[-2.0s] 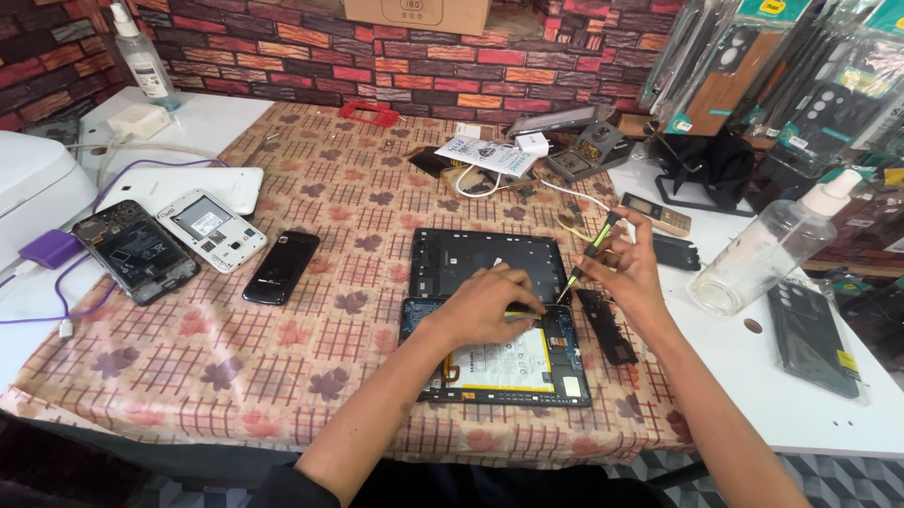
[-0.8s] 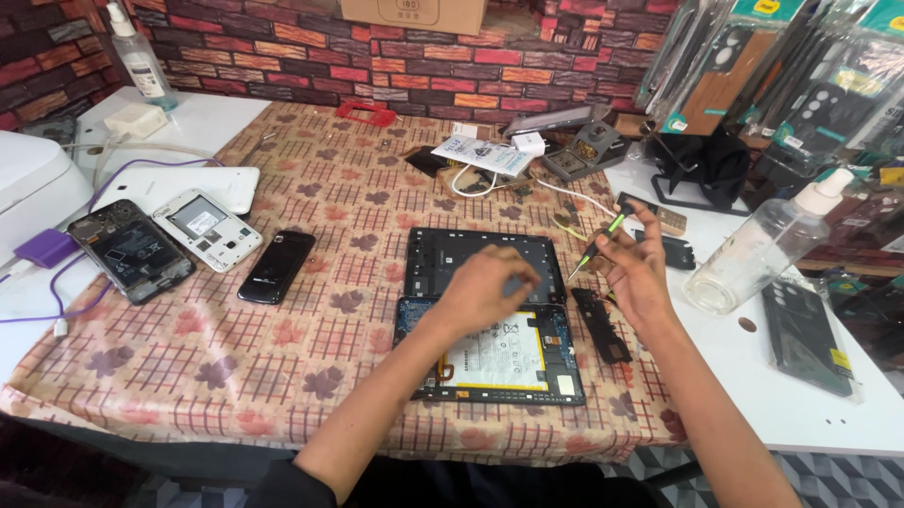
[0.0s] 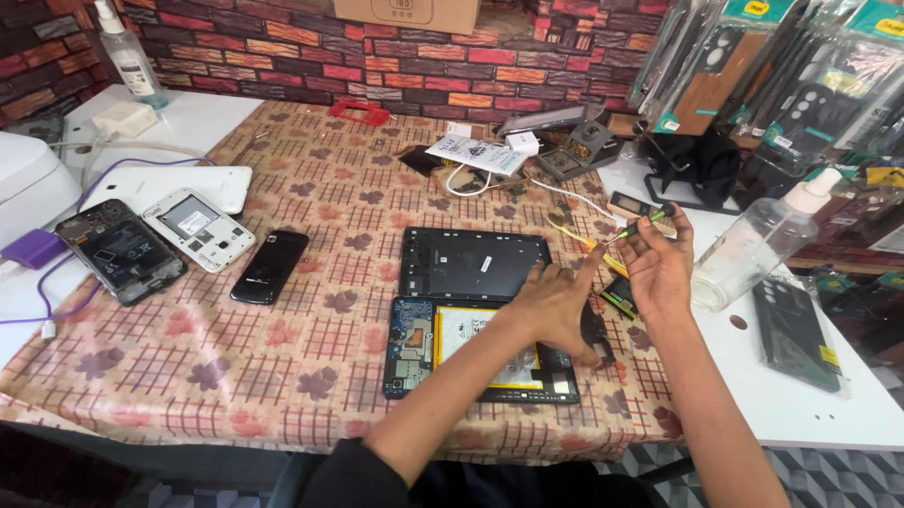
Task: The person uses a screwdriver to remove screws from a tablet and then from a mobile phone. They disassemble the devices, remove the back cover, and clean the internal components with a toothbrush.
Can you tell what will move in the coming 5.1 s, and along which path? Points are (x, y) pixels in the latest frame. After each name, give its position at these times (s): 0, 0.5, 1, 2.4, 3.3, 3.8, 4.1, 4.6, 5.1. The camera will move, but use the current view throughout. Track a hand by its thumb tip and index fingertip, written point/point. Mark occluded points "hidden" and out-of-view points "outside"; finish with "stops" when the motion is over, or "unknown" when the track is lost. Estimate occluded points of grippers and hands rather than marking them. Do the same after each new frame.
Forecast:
narrow black plastic cover piece: (593, 330) (562, 355) stops
left hand: (593, 371)/(593, 246) (560, 409)/(572, 281) (551, 409)/(547, 330) (562, 389)/(570, 352) (559, 408)/(549, 338) (562, 403)/(557, 367) (534, 405)/(551, 372) (535, 415)/(538, 388) (564, 398)/(545, 355)

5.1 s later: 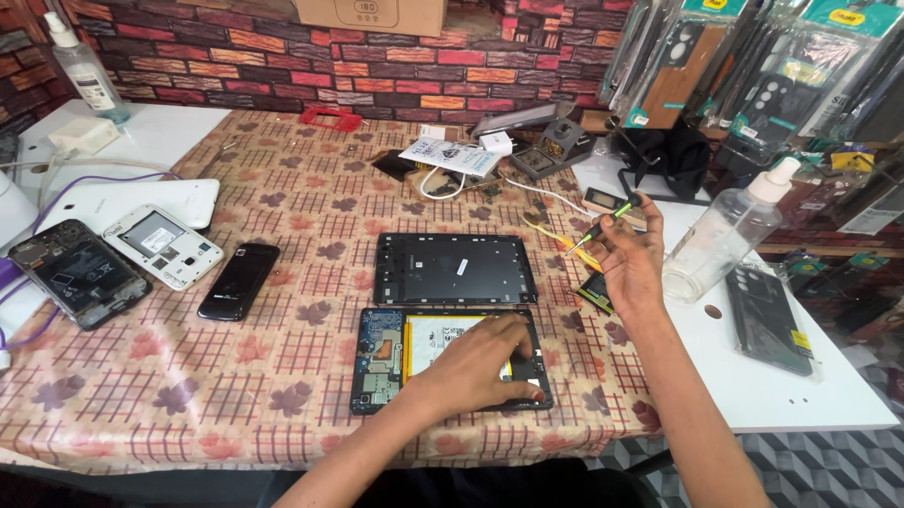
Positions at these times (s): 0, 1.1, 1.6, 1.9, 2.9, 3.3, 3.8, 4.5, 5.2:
green and black screwdriver: (603, 224) (599, 227) (599, 227) (597, 227) (576, 234) (548, 254) (539, 256) stops
left hand: (535, 400)/(516, 358) (444, 466)/(454, 408) (413, 490)/(424, 442) (415, 483)/(425, 446) (494, 323)/(496, 309) (504, 334)/(492, 303) (511, 362)/(500, 335) (524, 373)/(503, 328) (526, 376)/(505, 321)
right hand: (606, 222)/(634, 193) (603, 224)/(630, 197) (602, 225)/(630, 197) (603, 225)/(630, 198) (570, 239)/(604, 200) (540, 260)/(572, 207) (529, 268)/(558, 214) stops

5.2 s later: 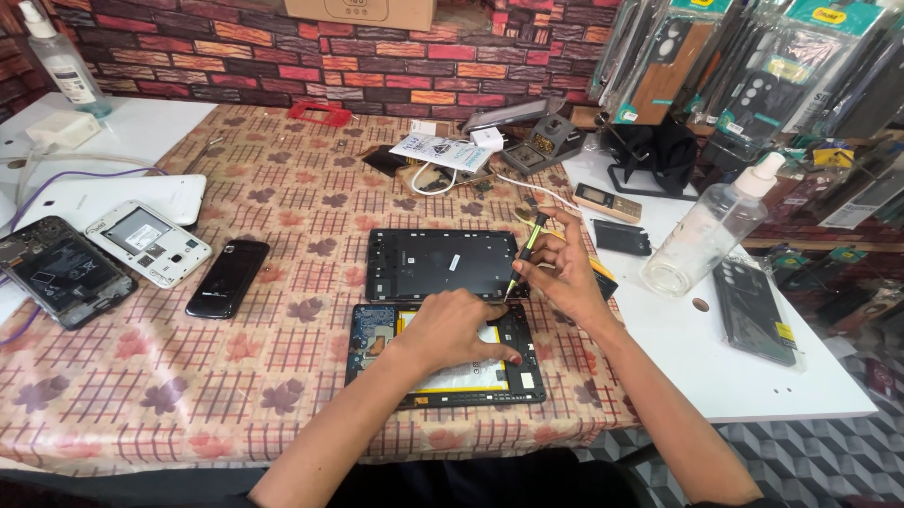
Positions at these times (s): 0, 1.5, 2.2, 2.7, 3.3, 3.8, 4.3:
green and black screwdriver: (525, 253) (524, 253) (524, 254) (522, 254) (509, 265) (521, 260) (521, 256)
left hand: (517, 369)/(497, 316) (510, 367)/(488, 295) (509, 364)/(490, 306) (508, 365)/(488, 306) (508, 363)/(490, 308) (489, 322)/(496, 312) (514, 393)/(519, 360)
right hand: (516, 267)/(542, 210) (514, 267)/(539, 210) (513, 267)/(539, 209) (511, 268)/(538, 211) (501, 278)/(513, 231) (511, 270)/(530, 233) (517, 267)/(531, 236)

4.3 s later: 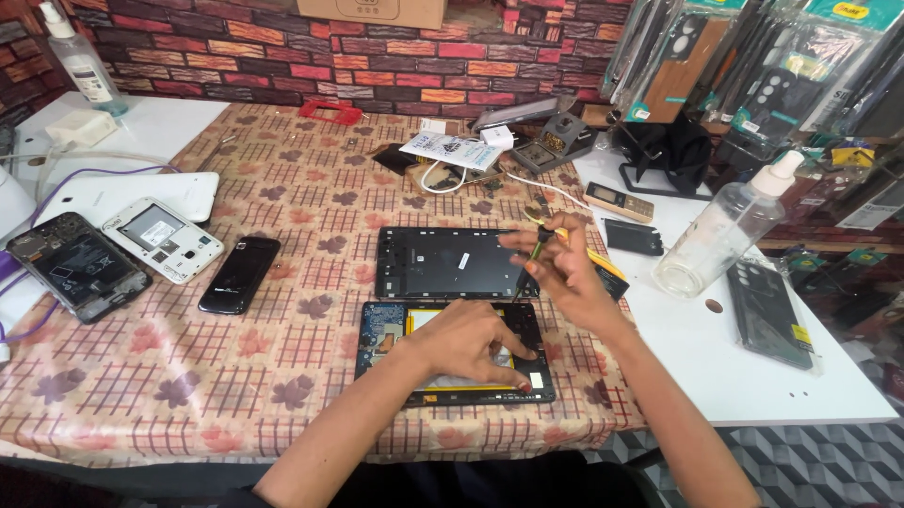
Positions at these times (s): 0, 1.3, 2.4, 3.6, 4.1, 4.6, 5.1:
green and black screwdriver: (534, 255) (454, 232) (551, 281) (554, 277) (555, 278) (554, 292) (553, 296)
left hand: (525, 393)/(531, 359) (529, 368)/(518, 355) (512, 346)/(523, 321) (516, 345)/(516, 333) (517, 351)/(514, 331) (514, 355)/(525, 342) (513, 356)/(524, 343)
right hand: (530, 266)/(545, 234) (449, 241)/(479, 193) (542, 289)/(567, 237) (541, 290)/(577, 234) (542, 295)/(580, 235) (539, 312)/(572, 247) (546, 313)/(566, 261)

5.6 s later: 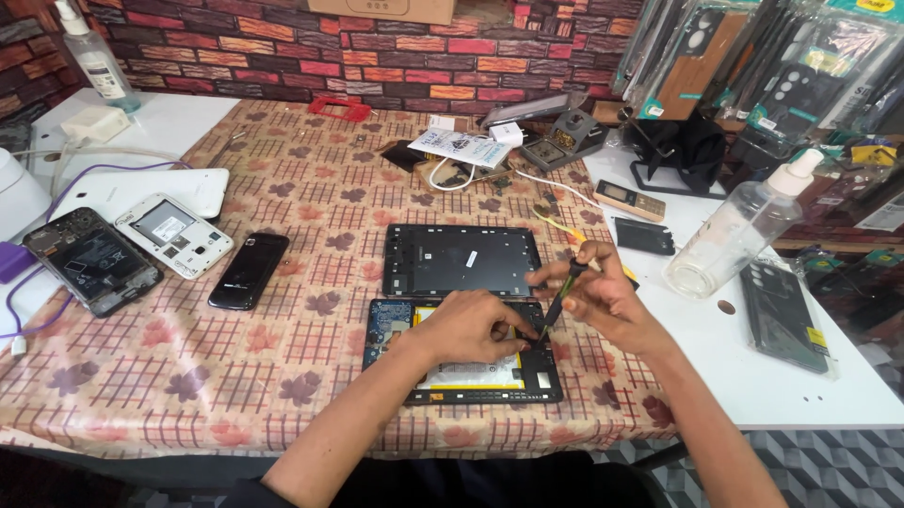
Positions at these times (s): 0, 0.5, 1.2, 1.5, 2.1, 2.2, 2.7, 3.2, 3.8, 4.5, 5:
green and black screwdriver: (559, 299) (568, 297) (558, 298) (550, 292) (492, 216) (476, 212) (471, 213) (530, 220) (545, 324) stops
left hand: (521, 354)/(531, 341) (523, 353)/(531, 342) (520, 355)/(527, 345) (520, 354)/(527, 346) (522, 360)/(517, 350) (523, 362)/(519, 352) (525, 366)/(523, 354) (520, 365)/(527, 353) (532, 401)/(543, 373) stops
right hand: (571, 304)/(584, 267) (567, 306)/(594, 265) (551, 310)/(577, 264) (550, 311)/(562, 256) (497, 216)/(525, 169) (477, 212)/(505, 167) (468, 214)/(496, 176) (533, 213)/(561, 176) (555, 338)/(531, 275) stops

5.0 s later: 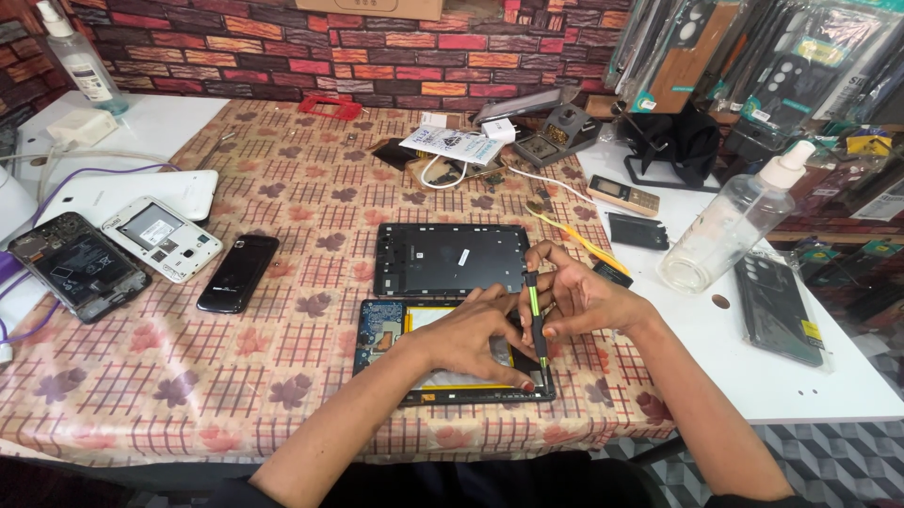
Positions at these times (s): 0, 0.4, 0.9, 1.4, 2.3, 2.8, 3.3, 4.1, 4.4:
green and black screwdriver: (537, 322) (536, 324) (538, 328) (538, 321) (537, 324) (538, 323) (538, 324) (539, 328) (571, 347)
left hand: (523, 400)/(532, 365) (524, 396)/(533, 366) (519, 400)/(535, 391) stops
right hand: (548, 333)/(525, 269) (550, 335)/(524, 270) (549, 337)/(525, 275) (547, 332)/(532, 268) (546, 336)/(529, 272) (546, 334)/(531, 271) (548, 335)/(530, 273) (545, 345)/(536, 282) (581, 372)/(586, 339)

